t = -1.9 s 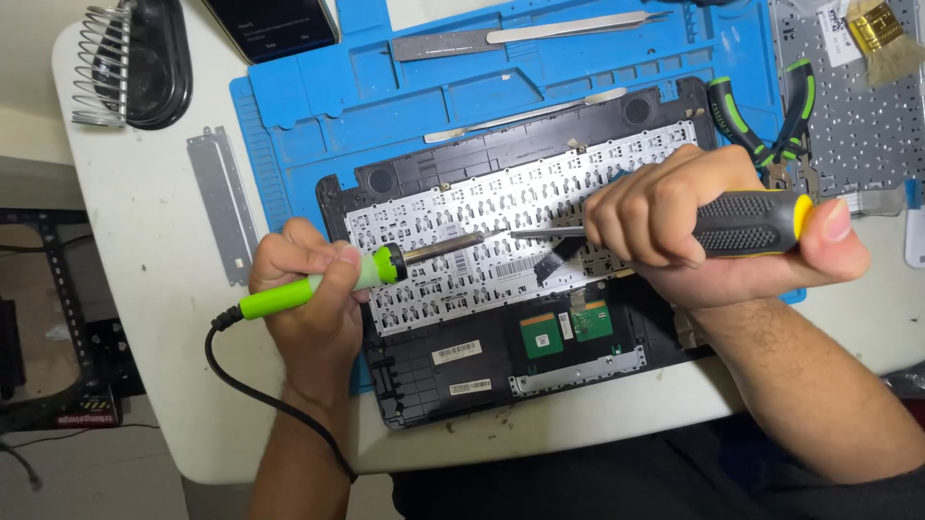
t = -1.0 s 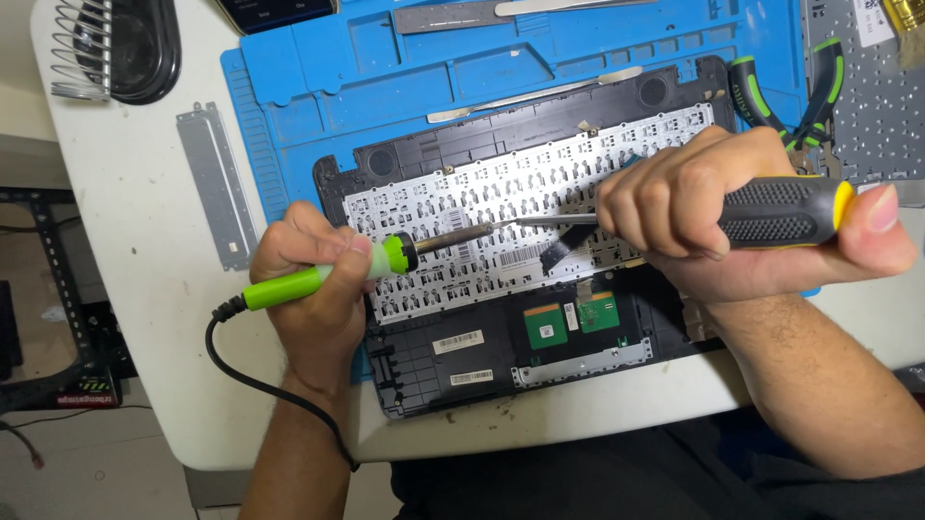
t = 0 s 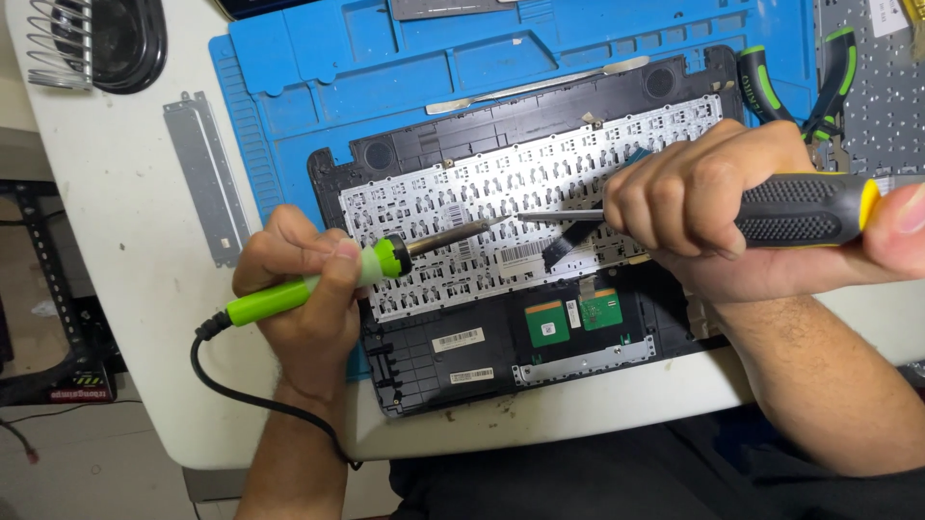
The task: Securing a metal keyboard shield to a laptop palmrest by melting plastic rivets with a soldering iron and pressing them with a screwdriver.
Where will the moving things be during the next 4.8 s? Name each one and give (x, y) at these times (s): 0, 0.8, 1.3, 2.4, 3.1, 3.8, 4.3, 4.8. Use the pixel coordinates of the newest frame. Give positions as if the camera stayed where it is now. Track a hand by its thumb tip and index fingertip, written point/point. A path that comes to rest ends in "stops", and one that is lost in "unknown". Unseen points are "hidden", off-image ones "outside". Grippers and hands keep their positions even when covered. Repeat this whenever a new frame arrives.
left hand: (347, 245)/(319, 279) (348, 245)/(323, 281) (354, 239)/(329, 273) (367, 238)/(334, 259) (376, 282)/(336, 271) (389, 290)/(349, 287) (350, 261)/(316, 271) (343, 225)/(308, 265)
right hand: outside/(739, 245) (912, 220)/(737, 244) (905, 220)/(740, 240) (913, 207)/(736, 242) (924, 222)/(737, 242) (903, 231)/(738, 238) (890, 230)/(744, 231) (907, 223)/(743, 234)

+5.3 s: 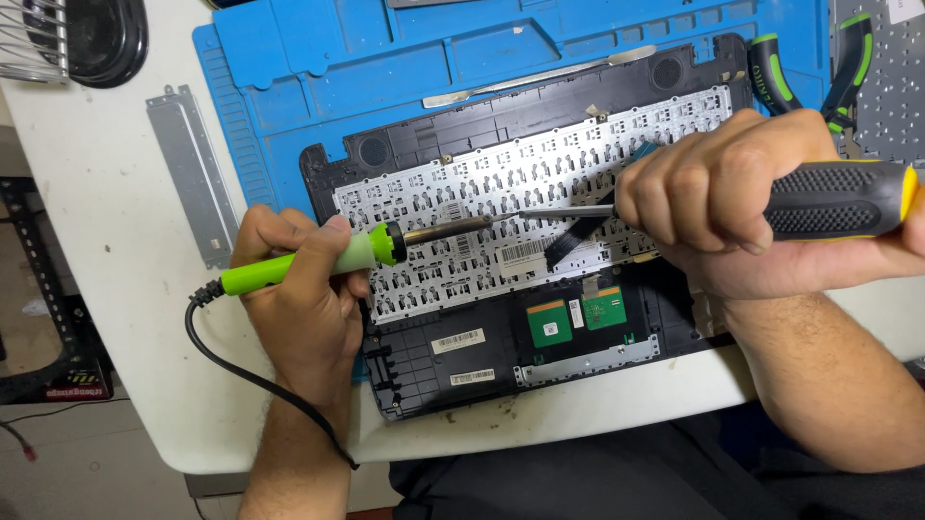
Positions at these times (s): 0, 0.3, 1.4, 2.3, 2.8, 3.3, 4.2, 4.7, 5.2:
green soldering iron: (367, 248) (367, 248) (369, 250) (365, 252) (334, 253) (310, 260) stops
black and yellow screwdriver: (757, 202) (756, 206) (757, 204) (758, 207) (756, 214) (738, 226) (746, 217) (748, 220) (778, 218)
left hand: (337, 221)/(302, 263) (338, 219)/(302, 265) (338, 224)/(305, 264) (333, 227)/(297, 268) (296, 234)/(256, 276) (271, 238)/(238, 288) (275, 240)/(241, 287) (273, 239)/(240, 285) (262, 240)/(237, 285)
right hand: outside/(758, 230) outside/(756, 233) outside/(757, 229) outside/(758, 237) outside/(763, 245) outside/(754, 260) outside/(753, 258) outside/(756, 255) outside/(789, 249)

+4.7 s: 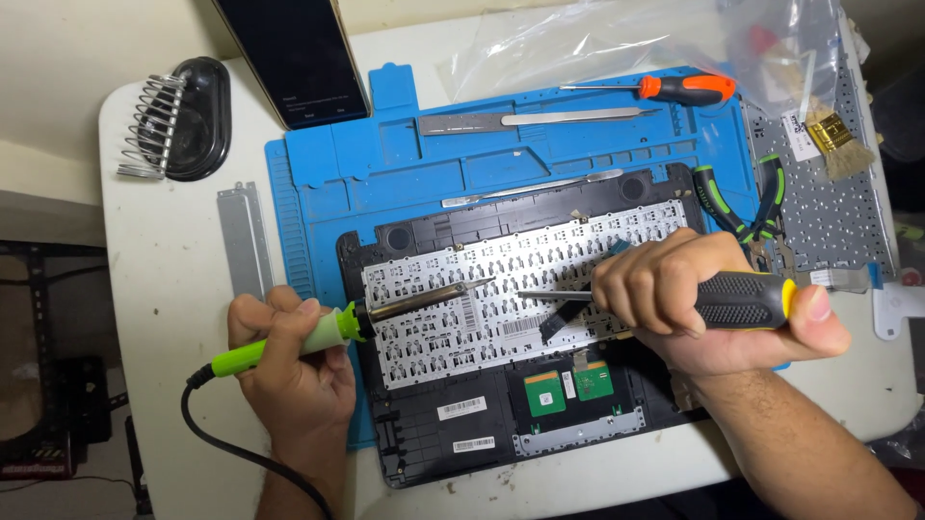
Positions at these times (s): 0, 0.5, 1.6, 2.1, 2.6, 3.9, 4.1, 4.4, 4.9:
green soldering iron: (343, 325) (338, 322) (353, 329) (354, 328) (370, 321) (380, 321) stops
black and yellow screwdriver: (684, 299) (707, 299) (685, 310) (688, 319) (690, 315) (696, 310) stops
left hand: (312, 305)/(279, 344) (304, 305)/(277, 343) (323, 309)/(287, 343) (328, 313)/(299, 349) (342, 302)/(310, 325) (352, 304)/(314, 328) stops
right hand: (810, 308)/(699, 326) (864, 308)/(723, 323) (823, 329)/(704, 331) (826, 344)/(704, 337) (823, 334)/(704, 339) (834, 328)/(708, 330) (826, 320)/(707, 333) (827, 321)/(705, 332) (815, 321)/(705, 332)

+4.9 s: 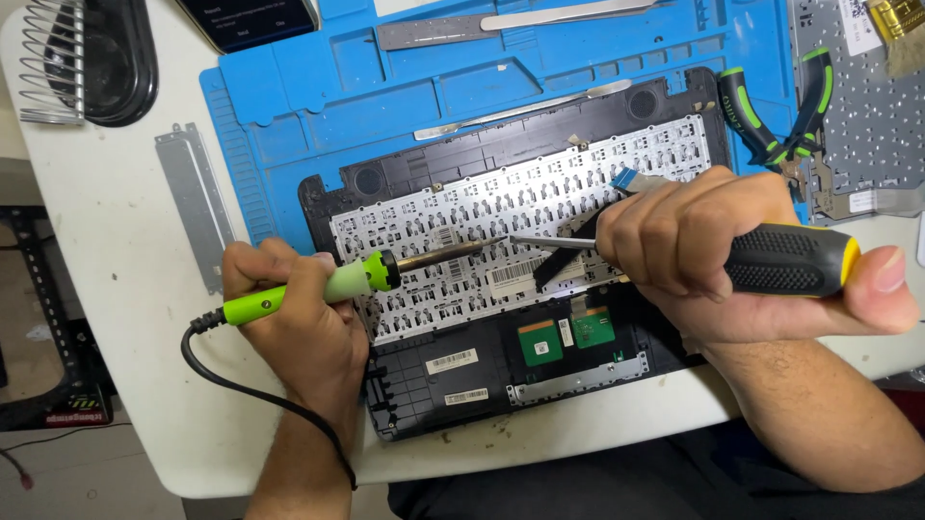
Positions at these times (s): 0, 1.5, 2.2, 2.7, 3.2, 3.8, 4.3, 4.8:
green soldering iron: (363, 274) (362, 278) (364, 278) (365, 282) (339, 282) (364, 277) stops
left hand: (327, 261)/(283, 288) (324, 268)/(275, 291) (323, 268)/(278, 294) (322, 274)/(277, 297) (303, 262)/(258, 298) (325, 270)/(279, 290) (315, 276)/(272, 304) (317, 272)/(274, 300)
right hand: (896, 279)/(725, 280) (879, 295)/(719, 282) (858, 311)/(719, 277) (837, 301)/(722, 279) (878, 297)/(719, 280) (874, 313)/(720, 278) (877, 310)/(719, 278) (869, 305)/(721, 277)

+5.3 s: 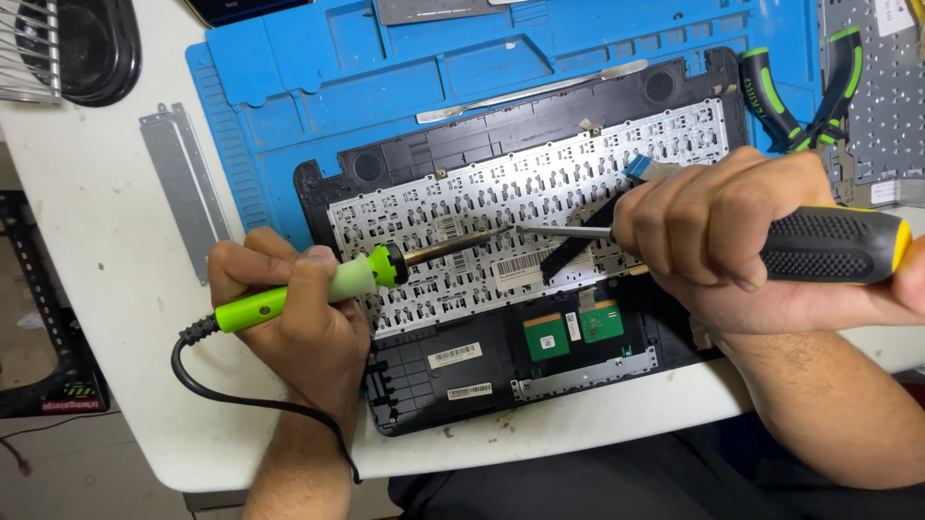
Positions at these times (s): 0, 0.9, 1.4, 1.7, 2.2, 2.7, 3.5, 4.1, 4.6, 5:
green soldering iron: (367, 272) (308, 283) (299, 283) (298, 285) (300, 282) (302, 281) (285, 276) (273, 271) (267, 273) (325, 290)
black and yellow screwdriver: (750, 240) (748, 244) (744, 245) (740, 247) (740, 246) (740, 247) (766, 306) (673, 236) (688, 239) (721, 271)
black ribbon cable: (567, 251) (567, 251) (567, 251) (567, 251) (567, 251) (567, 251) (567, 251) (563, 253) (554, 262) (568, 274)
left hand: (321, 264)/(274, 292) (260, 266)/(223, 310) (254, 267)/(220, 310) (255, 270)/(219, 314) (254, 269)/(221, 311) (255, 269)/(221, 312) (241, 271)/(207, 315) (222, 266)/(189, 308) (215, 266)/(183, 306) (283, 271)/(239, 301)
right hand: outside/(753, 271) outside/(754, 278) outside/(747, 281) outside/(749, 285) outside/(749, 282) outside/(750, 281) outside/(765, 338) (639, 249)/(556, 226) (610, 245)/(579, 240) (617, 244)/(588, 242)

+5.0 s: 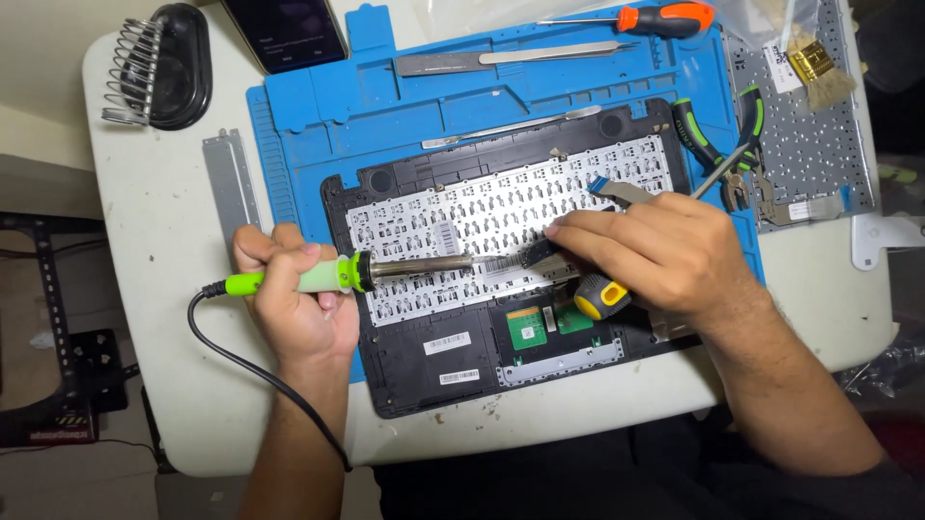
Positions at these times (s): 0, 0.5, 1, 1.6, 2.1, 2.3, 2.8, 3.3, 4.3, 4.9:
right hand: (578, 227)/(556, 226) (561, 255)/(558, 241) (555, 257)/(554, 243) (554, 259)/(553, 246) stops

